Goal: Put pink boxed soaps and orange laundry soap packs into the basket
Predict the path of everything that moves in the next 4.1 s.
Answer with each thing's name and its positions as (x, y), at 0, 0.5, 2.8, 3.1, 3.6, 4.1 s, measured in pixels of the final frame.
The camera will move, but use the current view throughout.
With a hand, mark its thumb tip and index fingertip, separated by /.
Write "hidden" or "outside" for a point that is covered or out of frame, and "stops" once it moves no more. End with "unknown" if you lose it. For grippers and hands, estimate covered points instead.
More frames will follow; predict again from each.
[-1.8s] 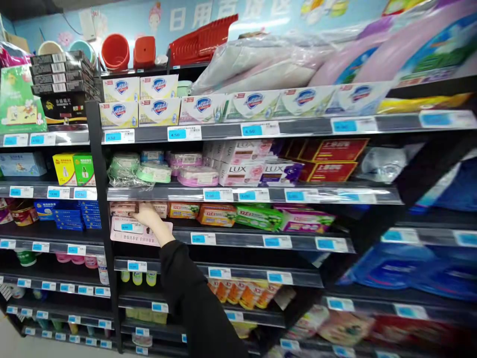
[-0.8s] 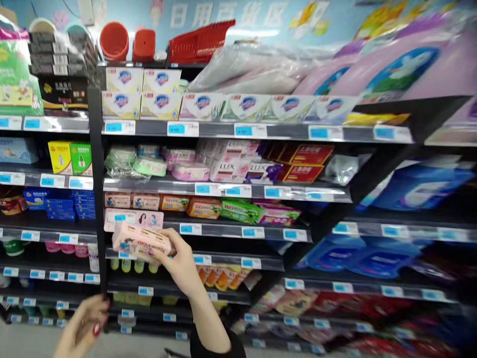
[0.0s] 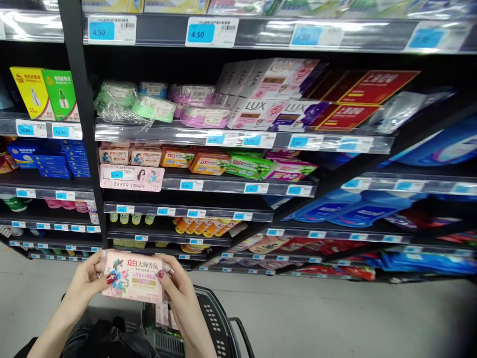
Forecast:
left hand: (116, 271)/(116, 253) (114, 292)/(113, 266) unknown
right hand: (158, 267)/(154, 260) (150, 297)/(154, 271) (112, 157)/(118, 153) unknown

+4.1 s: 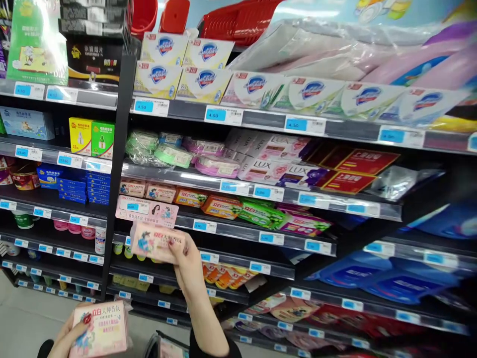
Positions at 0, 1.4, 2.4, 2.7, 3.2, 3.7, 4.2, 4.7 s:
pink boxed soap: (157, 243) (132, 350) hidden hidden hidden (108, 339) outside outside
pink boxed soap: hidden (133, 187) (133, 187) (133, 187) (138, 187) (160, 275) (162, 325) outside
right hand: (167, 238)/(168, 233) (153, 334)/(155, 320) (158, 195)/(160, 189) unknown

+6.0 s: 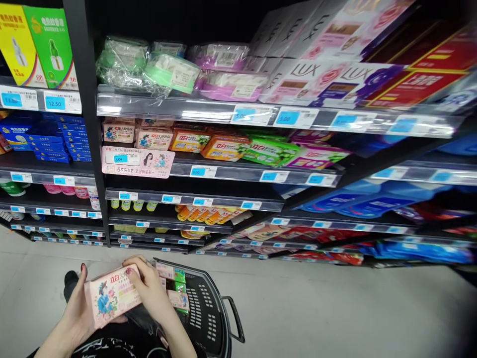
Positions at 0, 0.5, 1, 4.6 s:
pink boxed soap: hidden hidden (105, 285) (159, 299)
pink boxed soap: (116, 293) (129, 303) (163, 283) (172, 309)
right hand: (129, 267)/(122, 268) (126, 269)/(125, 249) (174, 264)/(150, 264) (175, 307)/(160, 283)

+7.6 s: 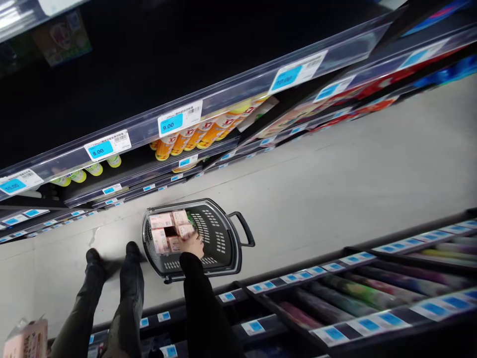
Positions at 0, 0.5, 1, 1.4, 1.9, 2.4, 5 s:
pink boxed soap: hidden hidden outside outside hidden outside (187, 231)
pink boxed soap: (186, 232) (186, 231) (184, 241) (184, 241) (184, 241) (184, 241) hidden
right hand: (181, 235)/(192, 234) (181, 235)/(195, 233) (136, 335)/(119, 306) unknown

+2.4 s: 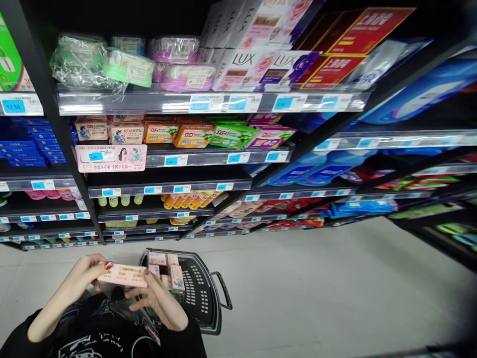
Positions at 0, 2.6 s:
pink boxed soap: (124, 275) (179, 272)
left hand: (111, 262)/(110, 272) (135, 259)/(136, 263)
right hand: (144, 269)/(132, 273) (181, 276)/(185, 279)

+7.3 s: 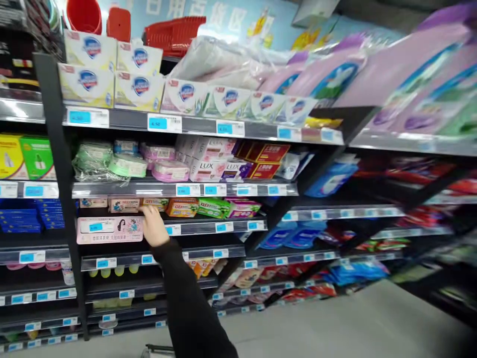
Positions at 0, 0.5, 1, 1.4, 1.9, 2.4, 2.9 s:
pink boxed soap: hidden hidden (66, 296) outside (47, 347) outside outside

